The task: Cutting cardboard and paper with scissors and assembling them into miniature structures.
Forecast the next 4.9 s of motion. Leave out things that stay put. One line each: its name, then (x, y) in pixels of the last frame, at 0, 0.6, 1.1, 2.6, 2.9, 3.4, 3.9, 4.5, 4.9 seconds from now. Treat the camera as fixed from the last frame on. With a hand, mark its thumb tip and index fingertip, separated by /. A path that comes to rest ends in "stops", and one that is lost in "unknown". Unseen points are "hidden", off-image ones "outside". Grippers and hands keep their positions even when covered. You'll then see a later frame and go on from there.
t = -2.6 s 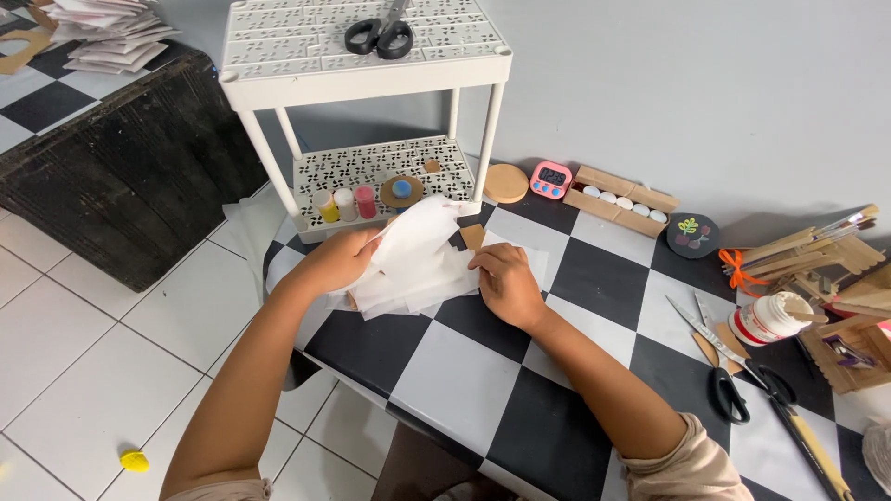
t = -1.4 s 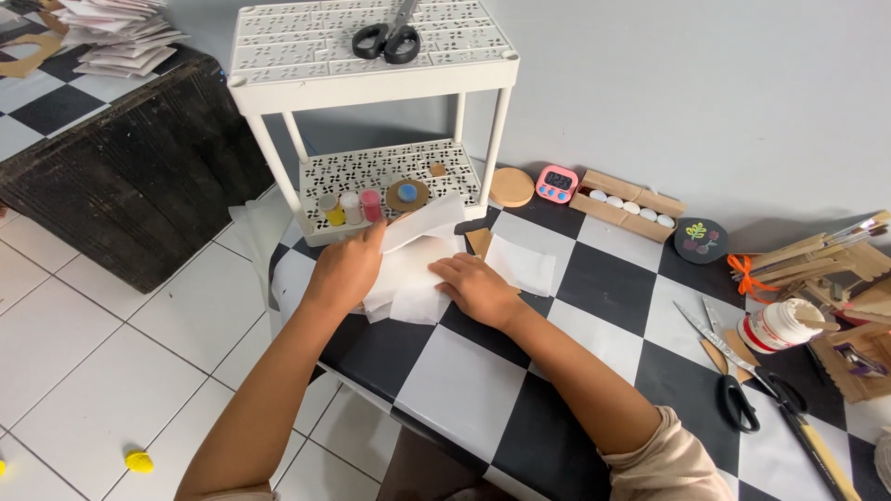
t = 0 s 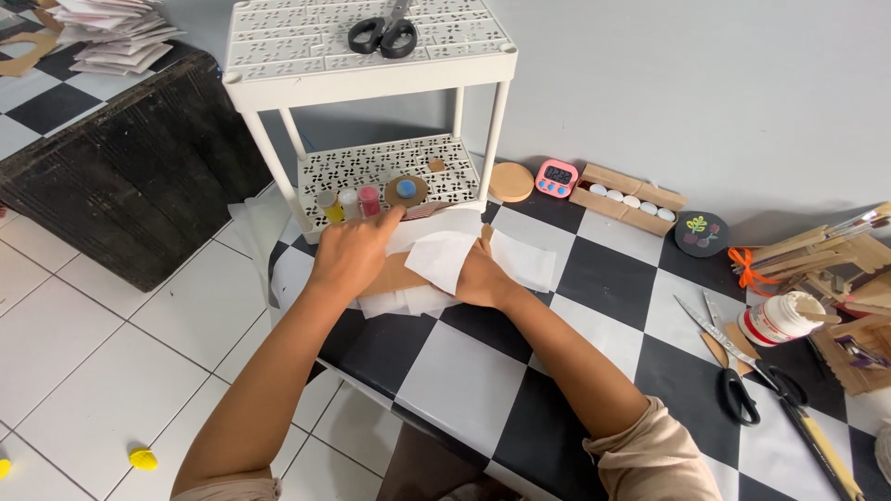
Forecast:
black-handled steel scissors: (737, 360) (737, 360) (737, 360) (737, 360) (737, 360) (777, 361) (801, 344) (764, 364) (747, 368)
creased brown cardboard piece: (393, 274) (568, 304) (641, 330) (641, 330) (641, 330) (709, 326) (709, 278) (727, 255) (710, 288)
red-striped paper card: (425, 210) (436, 258) (437, 277) (421, 255) (423, 253) stops
stack of translucent white paper: (425, 250) (446, 287) (440, 291) stops
left hand: (372, 235)/(393, 215) (408, 270)/(424, 262) (404, 324)/(421, 289) (416, 254)/(404, 232) (487, 261)/(489, 242) (632, 345)/(640, 288) (621, 274)/(611, 259) (633, 264)/(610, 241) (634, 299)/(621, 295)
right hand: (430, 284)/(436, 244) (607, 310)/(601, 259) (628, 299)/(615, 281) (490, 246)/(477, 233) (640, 279)/(633, 269) (751, 388)/(769, 359) (774, 383)/(786, 337) (741, 403)/(690, 352) (719, 404)/(678, 354)

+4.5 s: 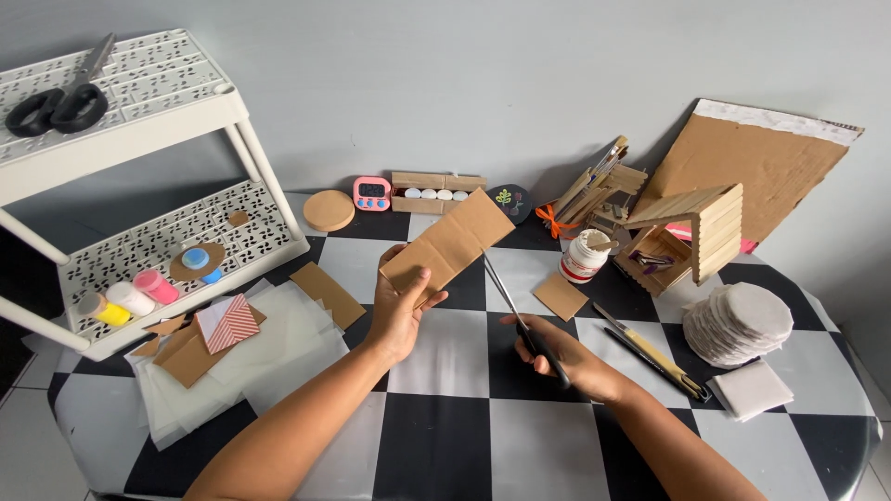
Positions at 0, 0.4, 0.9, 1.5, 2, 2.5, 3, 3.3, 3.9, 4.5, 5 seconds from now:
black-handled steel scissors: (523, 327) (518, 334) (513, 334) (511, 335) (517, 336) (517, 335) (520, 334) (561, 312) (552, 315) (544, 328) (544, 328)
creased brown cardboard piece: (445, 246) (477, 269) (480, 270) (474, 269) (483, 280) (488, 284) (447, 288) (442, 279) (504, 322) (498, 338) (370, 311)
small cardboard square: (560, 296) (560, 296) (560, 296) (560, 296) (560, 296) (560, 296) (560, 296) (560, 296) (560, 296) (560, 290) (560, 268)
left hand: (426, 264)/(404, 249) (455, 291)/(446, 290) (460, 291)/(450, 290) (455, 294)/(458, 284) (470, 300)/(457, 297) (476, 301)/(463, 299) (457, 292)/(436, 280) (435, 286)/(416, 261) (492, 336)/(489, 288) (485, 369)/(497, 297) (387, 330)/(394, 262)
right hand: (534, 362)/(505, 324) (523, 369)/(498, 329) (518, 371)/(494, 331) (509, 360)/(493, 338) (515, 352)/(500, 344) (510, 357)/(502, 345) (511, 357)/(507, 346) (554, 337)/(555, 311) (567, 350)/(571, 312) (571, 298)/(586, 288) (588, 264)/(587, 271)

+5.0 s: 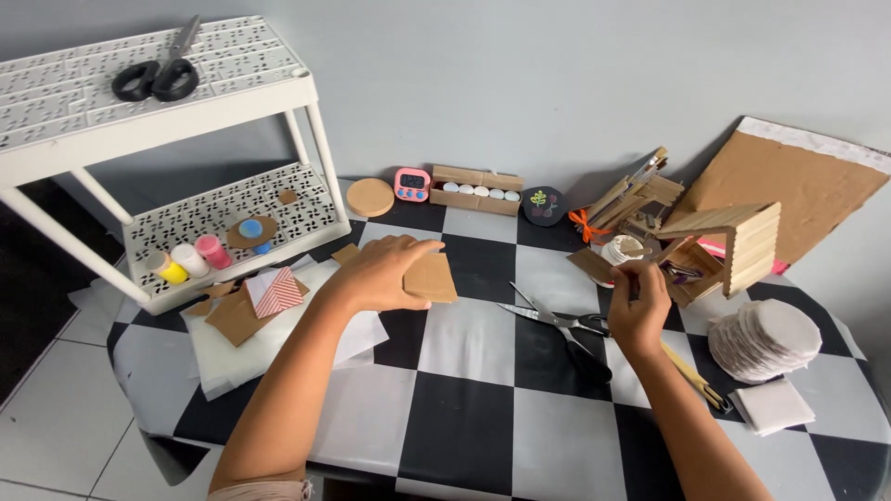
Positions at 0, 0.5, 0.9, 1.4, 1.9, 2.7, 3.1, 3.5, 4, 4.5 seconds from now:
creased brown cardboard piece: (430, 277) (264, 295) (214, 306) (244, 307) (323, 295) (397, 289) (301, 258) (268, 301) (249, 315) (255, 312)
small cardboard square: (593, 266) (329, 286) (268, 293) (267, 293) (266, 294) (266, 294) hidden hidden hidden hidden
small translucent paper sheet: hidden hidden hidden hidden (379, 300) (414, 277) (349, 277) (307, 296) (307, 296) hidden
left hand: (426, 307)/(436, 246) (265, 331)/(265, 266) (236, 331)/(228, 269) (253, 340)/(249, 270) (317, 328)/(328, 257) (389, 319)/(411, 259) (304, 301)/(300, 229) (266, 342)/(274, 269) (245, 350)/(258, 281) (249, 347)/(265, 284)
right hand: (620, 265)/(619, 271) (359, 279)/(357, 267) (325, 308)/(296, 283) (306, 300)/(283, 269) (414, 277)/(416, 221) (425, 265)/(424, 223) (388, 264)/(389, 233) (349, 267)/(343, 242) (348, 295)/(340, 267) (358, 265)/(348, 246)

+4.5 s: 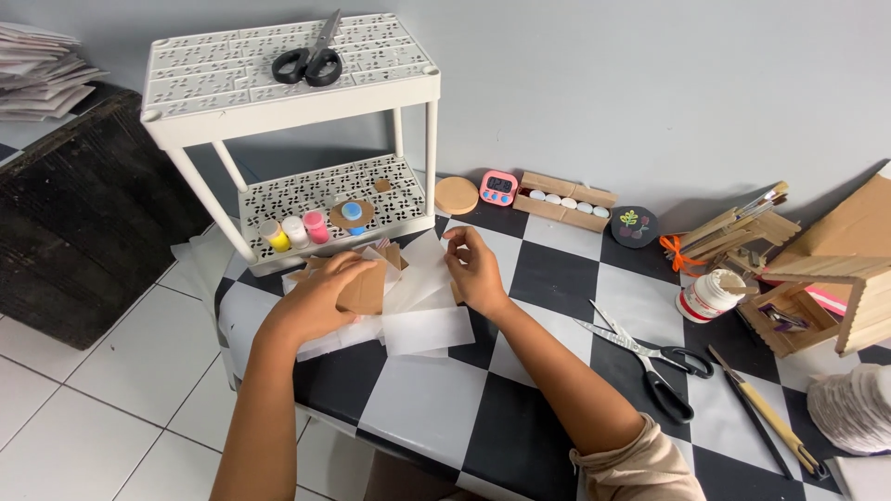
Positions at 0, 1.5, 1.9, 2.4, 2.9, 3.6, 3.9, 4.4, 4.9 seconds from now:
creased brown cardboard piece: (362, 288) (462, 289) (443, 284) (398, 257) (379, 254) (418, 302) (416, 298) (420, 296) (414, 267)
large translucent paper sheet: (422, 274) (554, 300) (563, 303) (563, 303) (563, 303) (563, 303) (563, 303) (563, 303) (574, 290)
narrow translucent paper strip: (427, 330) (427, 330) (434, 345) (398, 345) (425, 362) (420, 360) (421, 358) (489, 293) (538, 301)
folded white paper with pinkish tint: hidden hidden hidden (425, 305) (425, 305) (425, 305) (425, 305) (432, 302) (419, 266)
left hand: (354, 319)/(373, 263) (455, 323)/(477, 262) (439, 319)/(448, 252) (399, 295)/(389, 227) (382, 293)/(366, 228) (375, 315)/(436, 268) (377, 306)/(434, 249) (413, 307)/(427, 242) (414, 283)/(412, 254)
right hand: (453, 259)/(447, 239) (608, 293)/(602, 262) (477, 348)/(462, 327) (428, 357)/(415, 331) (449, 342)/(431, 324) (441, 349)/(426, 337) (446, 345)/(430, 335) (518, 296)/(487, 268) (548, 289)/(527, 263)

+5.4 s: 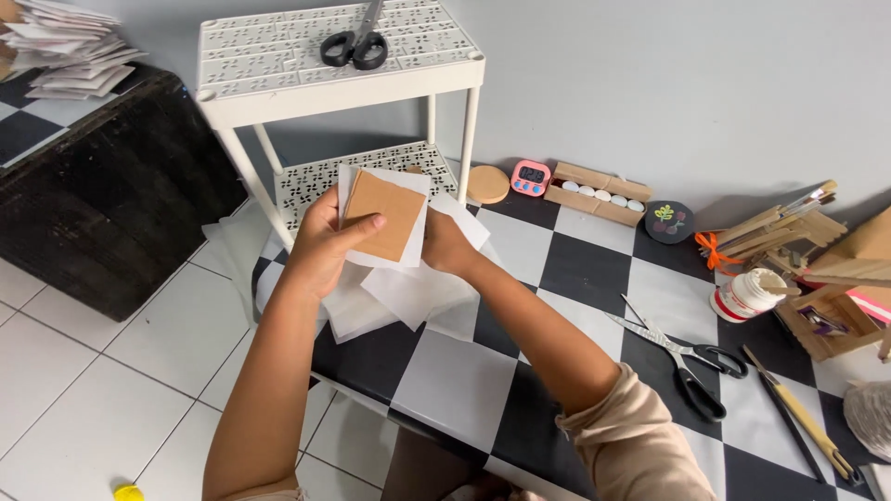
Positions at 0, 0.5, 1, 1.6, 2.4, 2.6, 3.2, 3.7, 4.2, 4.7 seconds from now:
creased brown cardboard piece: (383, 216) (424, 229) (617, 262) (651, 277) (626, 263) (619, 254) (625, 262) (628, 264) (636, 280) (646, 297)
large translucent paper sheet: (425, 278) (435, 260) stops
narrow translucent paper strip: (457, 223) (461, 230) (467, 239) stops
folded white paper with pinkish tint: (386, 223) (426, 236) (623, 265) (655, 273) (628, 259) (620, 251) (623, 260) (625, 262) (647, 269) (640, 290)
left hand: (388, 220)/(375, 188) (434, 231)/(422, 206) (628, 263)/(624, 261) (651, 276)/(642, 277) (624, 265)/(621, 258) (615, 256)/(610, 250) (623, 264)/(621, 258) (622, 264)/(622, 260) (625, 269)/(658, 280) (638, 303)/(630, 289)
right hand: (440, 247)/(421, 215) (458, 227)/(448, 199) (626, 279)/(625, 280) (660, 304)/(669, 284) (679, 299)/(676, 278) (684, 311)/(692, 288) (671, 311)/(674, 293) (657, 325)/(657, 300) (672, 318)/(676, 291) (663, 311)/(671, 290)

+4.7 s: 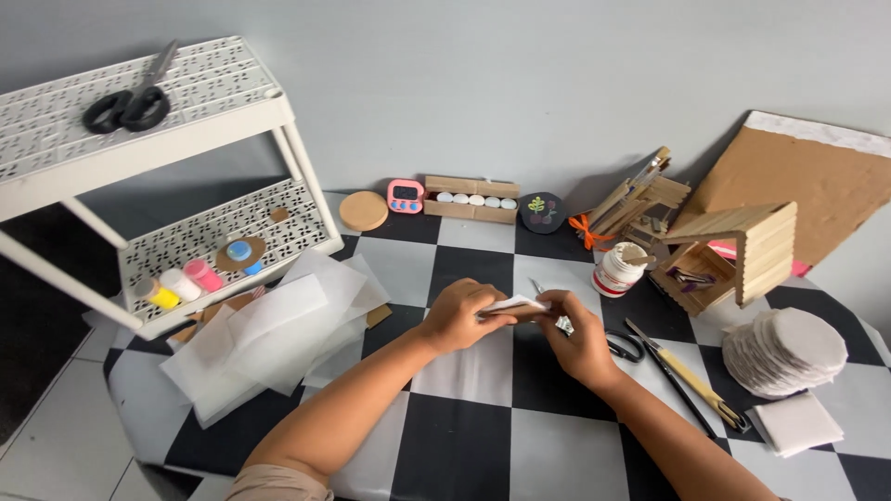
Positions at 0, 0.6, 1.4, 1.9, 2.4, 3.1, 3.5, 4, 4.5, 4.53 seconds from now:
creased brown cardboard piece: (515, 312) (361, 301) (288, 312) (340, 264) (447, 238) (487, 289) (488, 289) (489, 292) stops
large translucent paper sheet: (309, 309) (309, 309) (301, 325) (327, 280) (418, 264) (469, 326) stops
folded white paper with pinkish tint: (512, 303) (278, 298) (251, 312) (233, 321) stops
left hand: (511, 317)/(501, 306) (265, 286)/(262, 284) (279, 306)/(277, 290) (333, 262)/(322, 254) (337, 309)/(348, 257) (448, 328)/(456, 317) (453, 318)/(461, 298) (455, 323)/(467, 304) stops
right hand: (540, 318)/(541, 296) (391, 292)/(384, 278) (336, 281)/(340, 272) (372, 235)/(371, 232) (463, 238)/(470, 228) (523, 282)/(515, 263) (526, 319)/(523, 300) (518, 331)/(510, 317) (490, 374)/(482, 361) (497, 371)/(487, 361)

